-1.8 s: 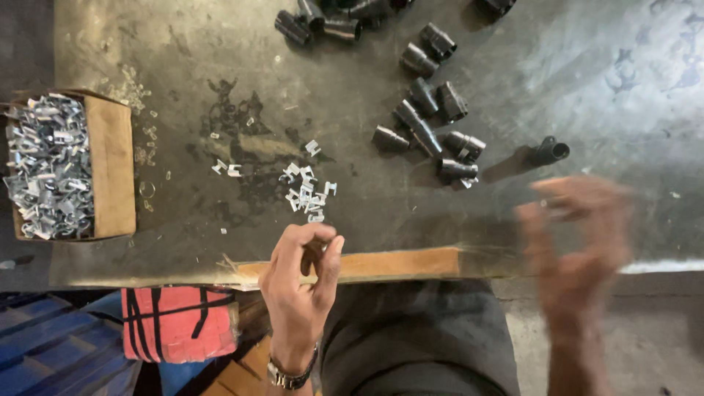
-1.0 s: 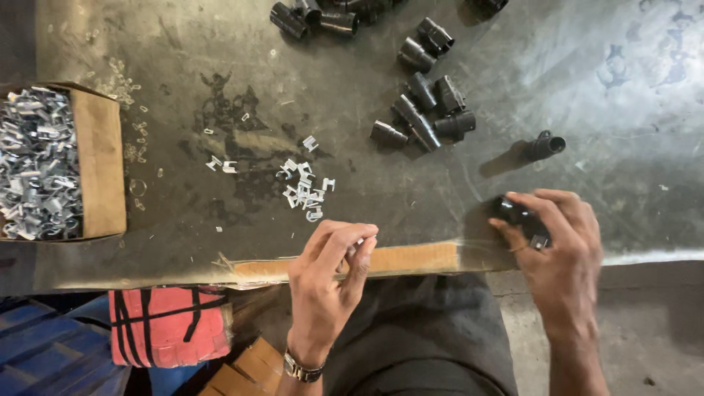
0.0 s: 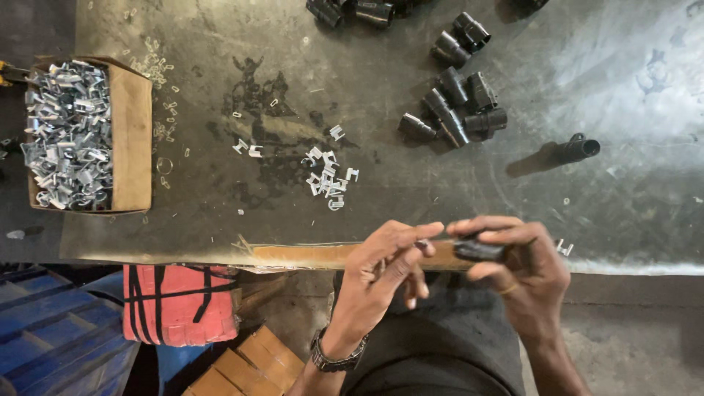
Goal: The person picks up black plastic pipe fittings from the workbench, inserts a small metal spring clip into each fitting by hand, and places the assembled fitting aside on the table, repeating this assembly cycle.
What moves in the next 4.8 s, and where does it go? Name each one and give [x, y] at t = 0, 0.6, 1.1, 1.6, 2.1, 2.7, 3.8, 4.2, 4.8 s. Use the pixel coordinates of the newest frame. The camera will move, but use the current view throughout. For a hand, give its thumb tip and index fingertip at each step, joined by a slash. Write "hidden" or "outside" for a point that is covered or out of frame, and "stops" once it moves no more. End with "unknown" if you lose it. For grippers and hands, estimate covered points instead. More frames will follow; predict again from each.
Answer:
black plastic pipe fitting: [480, 250] [453, 256] [451, 253] [461, 245] [573, 197] [578, 193] stops
black plastic pipe fitting: [454, 132] [454, 132] [454, 132] [454, 132] [454, 132] [454, 132] [444, 243] [442, 248] [439, 249]
small metal spring clip: [422, 244] [435, 261] [438, 258] hidden hidden hidden hidden hidden hidden
small metal spring clip: [563, 249] [563, 249] [563, 249] [563, 249] hidden hidden [414, 256] [426, 261] [430, 252]
left hand: [417, 251]/[434, 228] [435, 271]/[430, 247] [443, 269]/[436, 247] [463, 271]/[445, 216] [544, 266]/[558, 245] [392, 238]/[390, 224] [420, 269]/[405, 251] [431, 271]/[417, 256] [435, 263]/[429, 244]
right hand: [478, 268]/[488, 237] [440, 269]/[449, 235] [443, 263]/[448, 234] [452, 254]/[462, 227] [541, 206]/[571, 185] [437, 152]/[463, 126] [453, 256]/[452, 228] [446, 264]/[446, 238] [441, 265]/[444, 239]

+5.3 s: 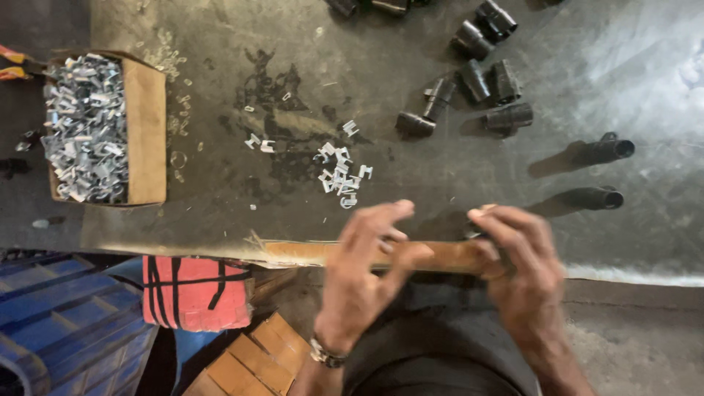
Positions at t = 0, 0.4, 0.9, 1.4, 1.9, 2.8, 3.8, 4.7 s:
black plastic pipe fitting: [477, 229] [531, 189] [539, 188] [551, 187] stops
black plastic pipe fitting: [509, 118] [509, 118] [509, 118] [484, 228] [434, 252] [435, 248] [448, 205] [514, 187]
small metal spring clip: [365, 172] [365, 172] [374, 197] [385, 233] [414, 260] [420, 254] hidden hidden
left hand: [419, 246]/[400, 204] [367, 192]/[352, 167] [379, 206]/[376, 182] [388, 234]/[384, 224] [417, 267]/[410, 244] [427, 263]/[420, 240] [454, 213]/[454, 188] [493, 207]/[510, 151]
right hand: [477, 242]/[482, 218] [524, 198]/[546, 198] [506, 158]/[522, 126] [472, 230]/[467, 195] [440, 258]/[437, 235] [438, 252]/[439, 233] [556, 248]/[594, 241] [505, 229]/[637, 157]

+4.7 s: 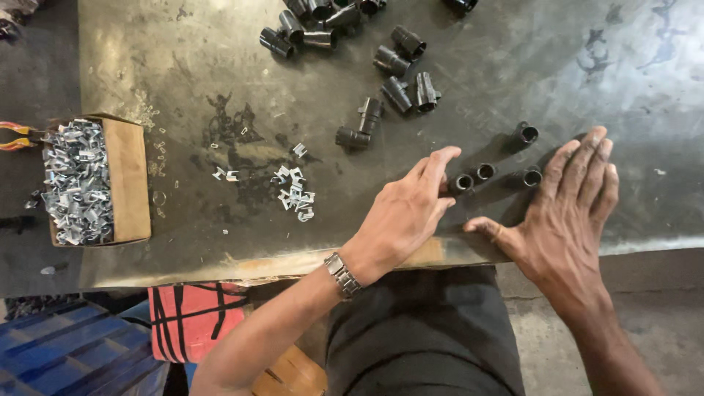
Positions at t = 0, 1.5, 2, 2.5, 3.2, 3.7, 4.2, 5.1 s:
black plastic pipe fitting: [461, 184] [434, 238] [429, 229] [427, 234] [423, 226] [415, 252] [414, 250] [412, 233]
small metal spring clip: hidden hidden hidden hidden [385, 231] [384, 259] [393, 260] hidden
left hand: [449, 205]/[453, 151] [422, 253]/[414, 242] [394, 247]/[385, 239] [411, 251]/[402, 234] [376, 239]/[374, 232] [396, 267]/[379, 245] [400, 270]/[385, 249] [428, 249]/[414, 221]
right hand: [468, 225]/[577, 141] [441, 255]/[441, 222] [439, 242]/[439, 215] [436, 250]/[436, 219] [437, 242]/[440, 207] [431, 268]/[430, 238] [431, 265]/[431, 240] [455, 248]/[466, 217]

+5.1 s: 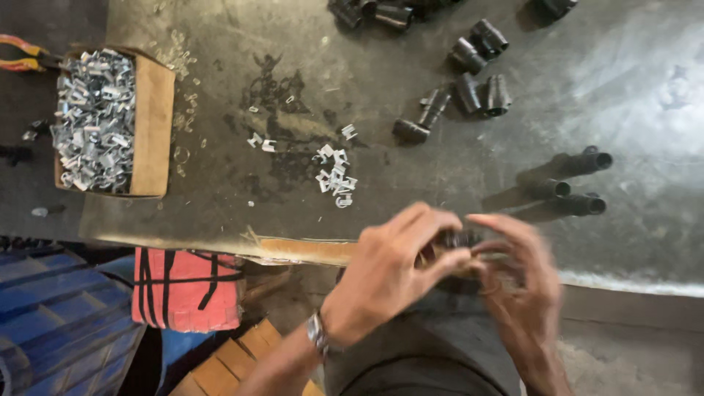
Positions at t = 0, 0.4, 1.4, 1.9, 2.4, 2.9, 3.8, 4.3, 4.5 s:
black plastic pipe fitting: [593, 162] [593, 162] [616, 39] hidden hidden hidden outside hidden hidden
black plastic pipe fitting: [586, 205] [586, 205] [639, 63] hidden hidden hidden outside hidden hidden
black plastic pipe fitting: [552, 189] [552, 189] [611, 67] hidden hidden hidden outside hidden hidden
black plastic pipe fitting: [456, 239] [521, 172] [582, 43] hidden hidden hidden outside hidden hidden
black plastic pipe fitting: [558, 6] [558, 6] [558, 6] [558, 6] [558, 6] [525, 33] [497, 205] [447, 246] [443, 248]
small metal spring clip: hidden hidden hidden hidden hidden hidden [372, 194] [417, 247] [430, 251]
left hand: [463, 257]/[454, 226] [503, 184]/[514, 149] [397, 211]/[399, 180] [360, 211]/[357, 186] [315, 198]/[297, 169] [364, 175]/[352, 148] [383, 203]/[382, 183] [415, 257]/[416, 235] [431, 261]/[432, 239]
right hand: [481, 259]/[497, 230] [505, 221]/[643, 166] [550, 55]/outside unknown

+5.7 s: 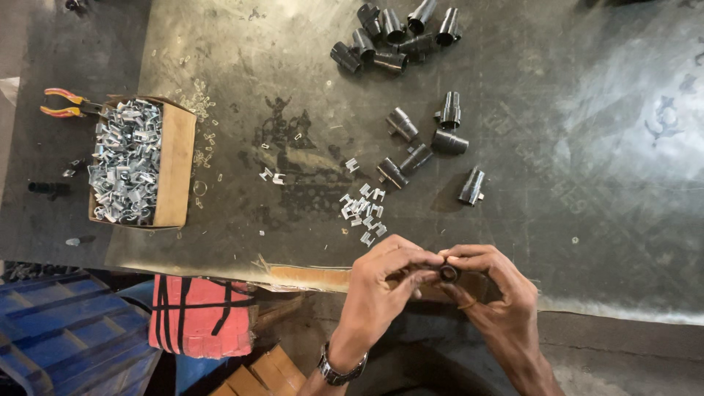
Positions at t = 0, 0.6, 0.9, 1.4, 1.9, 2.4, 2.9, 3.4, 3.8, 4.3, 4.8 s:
black plastic pipe fitting: [448, 273] [473, 267] [470, 267] [464, 269] [457, 268] [469, 262] [588, 181] stops
black plastic pipe fitting: [472, 186] [472, 186] [472, 186] [472, 186] [472, 186] [472, 186] [472, 186] [470, 205] [472, 250] [473, 257] [474, 273]
small metal spring clip: hidden [426, 255] [419, 257] [435, 266] [445, 270] hidden hidden hidden hidden hidden hidden
small metal spring clip: hidden hidden hidden hidden hidden hidden hidden [393, 239] [408, 264] [437, 261] [434, 269]
left hand: [432, 274]/[440, 252] [416, 268]/[421, 237] [421, 263]/[420, 251] [433, 273]/[434, 256] [451, 282]/[443, 261] [464, 285]/[458, 233] [381, 194]/[370, 175] [405, 244]/[393, 231] [417, 268]/[410, 255] [419, 257]/[420, 243] [427, 276]/[422, 261]
right hand: [441, 284]/[451, 261] [459, 274]/[477, 253] [455, 275]/[473, 255] [452, 279]/[468, 256] [453, 276]/[462, 257] [467, 268]/[482, 247] [557, 198]/[594, 168] [455, 218]/[477, 179] [468, 271]/[467, 238] [472, 271]/[471, 245] [473, 284]/[475, 257]

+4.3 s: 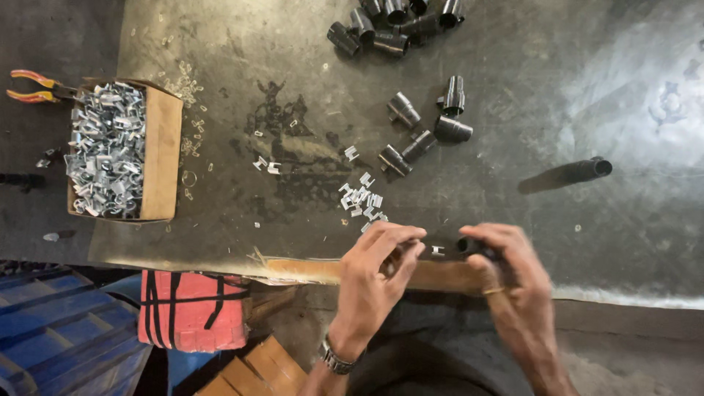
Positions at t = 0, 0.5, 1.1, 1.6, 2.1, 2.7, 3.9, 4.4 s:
black plastic pipe fitting: [475, 246] [477, 263] [462, 270] [458, 266] [618, 217] [636, 183] stops
black plastic pipe fitting: [453, 130] [453, 130] [453, 130] [453, 130] [453, 130] [453, 130] [463, 262] [455, 268]
small metal spring clip: [438, 251] [436, 259] [433, 270] hidden hidden hidden hidden hidden
small metal spring clip: hidden hidden hidden hidden hidden hidden [429, 275] [443, 272]
left hand: [419, 248]/[421, 233] [427, 266]/[423, 251] [438, 280]/[431, 248] [453, 288]/[457, 255] [413, 265]/[404, 232] [389, 205]/[381, 191] [435, 285]/[425, 260] [454, 285]/[444, 257]
right hand: [473, 260]/[471, 234] [474, 273]/[476, 246] [458, 285]/[467, 259] [456, 278]/[465, 256] [592, 219]/[624, 207] [452, 162]/[470, 123] [469, 275]/[470, 254] [460, 278]/[465, 259]

